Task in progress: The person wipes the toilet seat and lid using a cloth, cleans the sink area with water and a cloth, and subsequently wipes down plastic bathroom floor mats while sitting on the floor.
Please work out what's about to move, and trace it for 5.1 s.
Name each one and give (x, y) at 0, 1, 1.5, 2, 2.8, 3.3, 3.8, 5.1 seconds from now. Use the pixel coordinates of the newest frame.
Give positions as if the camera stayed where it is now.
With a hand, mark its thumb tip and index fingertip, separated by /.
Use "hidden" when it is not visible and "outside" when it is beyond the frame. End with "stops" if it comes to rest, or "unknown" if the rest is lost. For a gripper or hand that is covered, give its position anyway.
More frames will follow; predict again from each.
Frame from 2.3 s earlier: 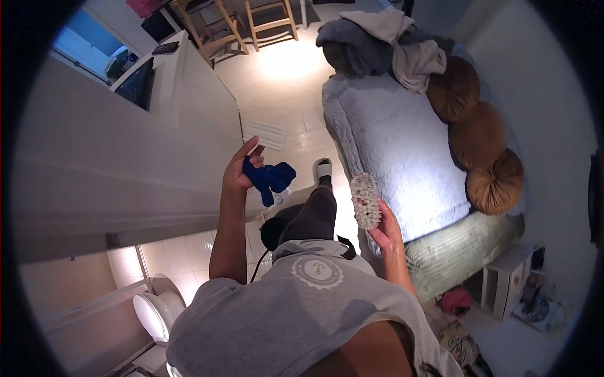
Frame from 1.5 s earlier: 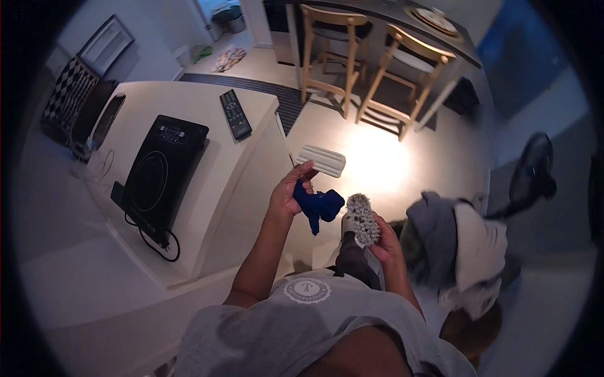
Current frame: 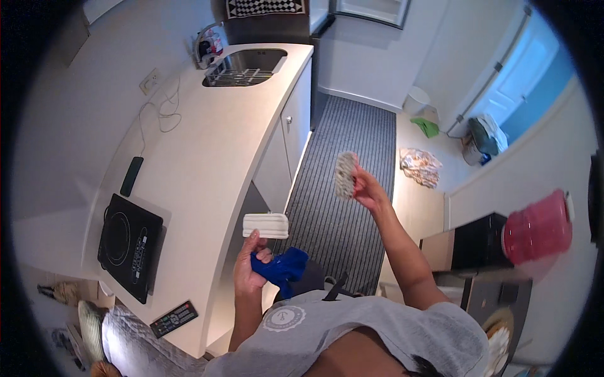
blue cloth: (281, 268) (317, 138) (331, 126) (312, 134) (275, 133) (273, 137) (321, 144) (353, 118)
white ribbed soap dish: (266, 225) (298, 125) (315, 115) (300, 123) hidden hidden hidden hidden
red scrub brush with grey bristles: (346, 175) (327, 113) (401, 116) (405, 109) (357, 135) (342, 132) (296, 122) hidden
white cabinet door: (297, 115) (317, 84) (350, 93) (350, 101) (339, 103) stops
left hand: (254, 233)/(254, 236) (294, 125)/(294, 130) (312, 114)/(311, 119) (298, 122)/(297, 126) (262, 123)/(264, 124) (259, 125)/(261, 126) (306, 140)/(308, 141) (341, 114)/(341, 116)
right hand: (355, 170)/(345, 164) (328, 115)/(316, 109) (406, 118)/(396, 112) (407, 106)/(411, 101) (359, 131)/(356, 133) (345, 127)/(343, 130) (298, 125)/(296, 123) (382, 74)/(382, 69)

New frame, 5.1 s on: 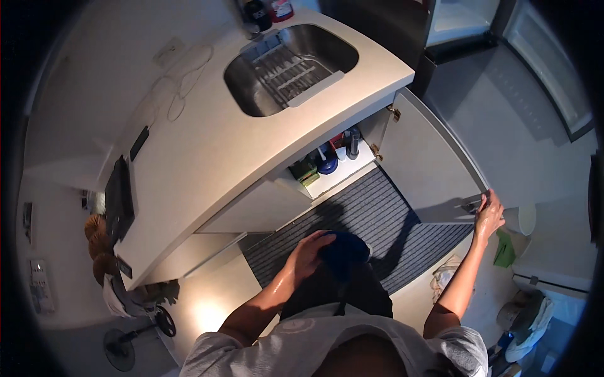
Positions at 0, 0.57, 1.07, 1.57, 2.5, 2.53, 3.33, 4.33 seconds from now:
blue cloth: (343, 253) (253, 277) (216, 316) (256, 256) (271, 228) (261, 233) (130, 295) (123, 215)
white cabinet door: (432, 160) (377, 154) (345, 161) (357, 141) (357, 141) (357, 141) (357, 141) hidden
left hand: (331, 235)/(336, 233) (247, 278)/(249, 263) (202, 299)/(205, 297) (246, 259)/(246, 236) (245, 240)/(246, 233) (243, 247)/(242, 241) (155, 324)/(146, 318) (114, 289)/(112, 285)
right hand: (485, 197)/(493, 189) (346, 184)/(356, 180) (238, 244)/(238, 220) (236, 230)/(242, 236) (298, 188)/(270, 192) (278, 200)/(256, 204) (114, 282)/(117, 280) (126, 223)/(123, 212)

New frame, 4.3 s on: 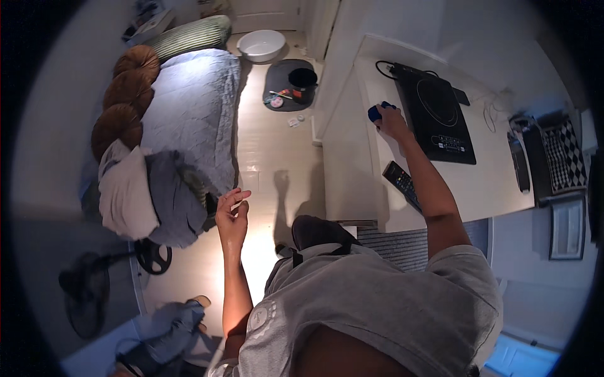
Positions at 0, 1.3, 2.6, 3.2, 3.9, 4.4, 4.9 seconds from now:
blue cloth: (379, 112) (371, 84) (281, 91) (252, 77) (263, 20) (282, 42) (300, 64)
small black bin: (302, 84) (302, 84) (263, 59) (264, 64) (244, 35) (276, 47) (283, 35)
left hand: (244, 204)/(249, 193) (285, 90)/(284, 92) (247, 67)/(261, 53) (249, 63)/(256, 62) (244, 44)/(244, 46) (258, 34)/(252, 40) (264, 36)/(260, 43)
right hand: (376, 124)/(377, 107) (372, 86)/(379, 77) (269, 92)/(272, 87) (247, 79)/(251, 81) (256, 25)/(259, 17) (284, 31)/(290, 37) (306, 44)/(303, 51)

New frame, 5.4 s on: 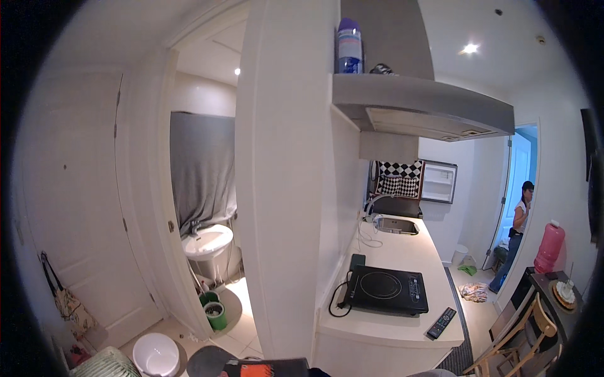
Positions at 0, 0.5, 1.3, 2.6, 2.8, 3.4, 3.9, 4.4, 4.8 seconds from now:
blue cloth: (279, 372) (268, 373) outside outside outside (173, 336) (190, 313) (218, 310) (231, 326)
small black bin: (266, 369) (233, 363) (245, 367) stops
white plastic basin: (156, 355) (156, 355) (156, 355) (156, 355) (155, 351) (152, 331) (183, 295) (224, 274) (229, 277)
left hand: (223, 373)/(226, 376) outside outside outside outside (140, 355)/(139, 356) (164, 313)/(167, 311) (213, 285)/(215, 282) (224, 286)/(226, 285)
right hand: (287, 349)/(273, 354) (264, 370)/(254, 374) outside outside outside (173, 335)/(178, 333) (187, 320)/(183, 310) (219, 308)/(218, 312) (235, 323)/(235, 327)

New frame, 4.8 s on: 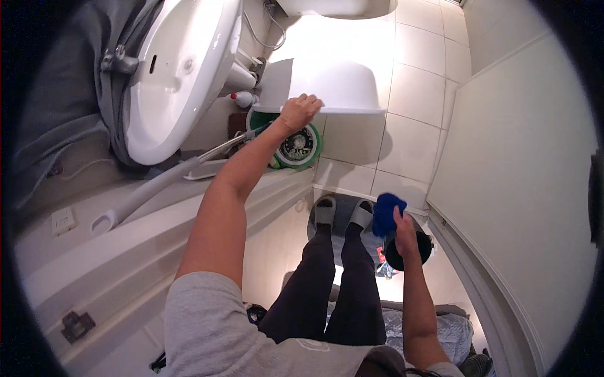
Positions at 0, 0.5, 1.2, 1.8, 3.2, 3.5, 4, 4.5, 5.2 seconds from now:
blue cloth: (387, 214) (366, 229) (360, 222) (365, 220) (364, 366) (357, 370) outside outside (506, 376)
white plastic basin: (319, 89) (298, 109) (284, 123) (287, 119) stops
left hand: (311, 110)/(317, 106) (288, 131)/(288, 129) (248, 141)/(250, 138) (253, 135)/(253, 129) (363, 366)/(374, 361) (364, 373)/(380, 368) outside outside outside
right hand: (396, 209)/(391, 208) (375, 226)/(368, 226) (369, 220)/(363, 218) (372, 218)/(366, 216) (390, 365)/(393, 346) (372, 369)/(377, 364) outside outside outside/(508, 373)

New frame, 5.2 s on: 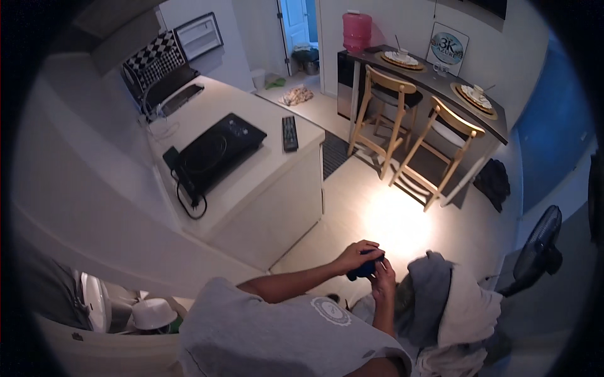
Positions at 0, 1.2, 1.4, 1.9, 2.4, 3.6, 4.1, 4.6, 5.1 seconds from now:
blue cloth: (366, 265) (338, 107) (331, 101) (308, 90) (312, 73) (378, 167) (349, 303) outside outside
toilet paper roll: (353, 11) (353, 11) (353, 11) (345, 13) (347, 14) (385, 117) (311, 341) outside outside
left hand: (378, 254)/(380, 253) (328, 103)/(330, 104) (321, 97)/(319, 93) (300, 88)/(293, 86) (307, 72)/(302, 70) (367, 166)/(353, 178) (333, 303)/(314, 337) outside outside
right hand: (379, 263)/(377, 257) (341, 99)/(336, 100) (335, 61)/(332, 64) (342, 17)/(344, 15) (321, 26)/(322, 23) (354, 173)/(348, 176) (297, 333)/(298, 344) outside outside

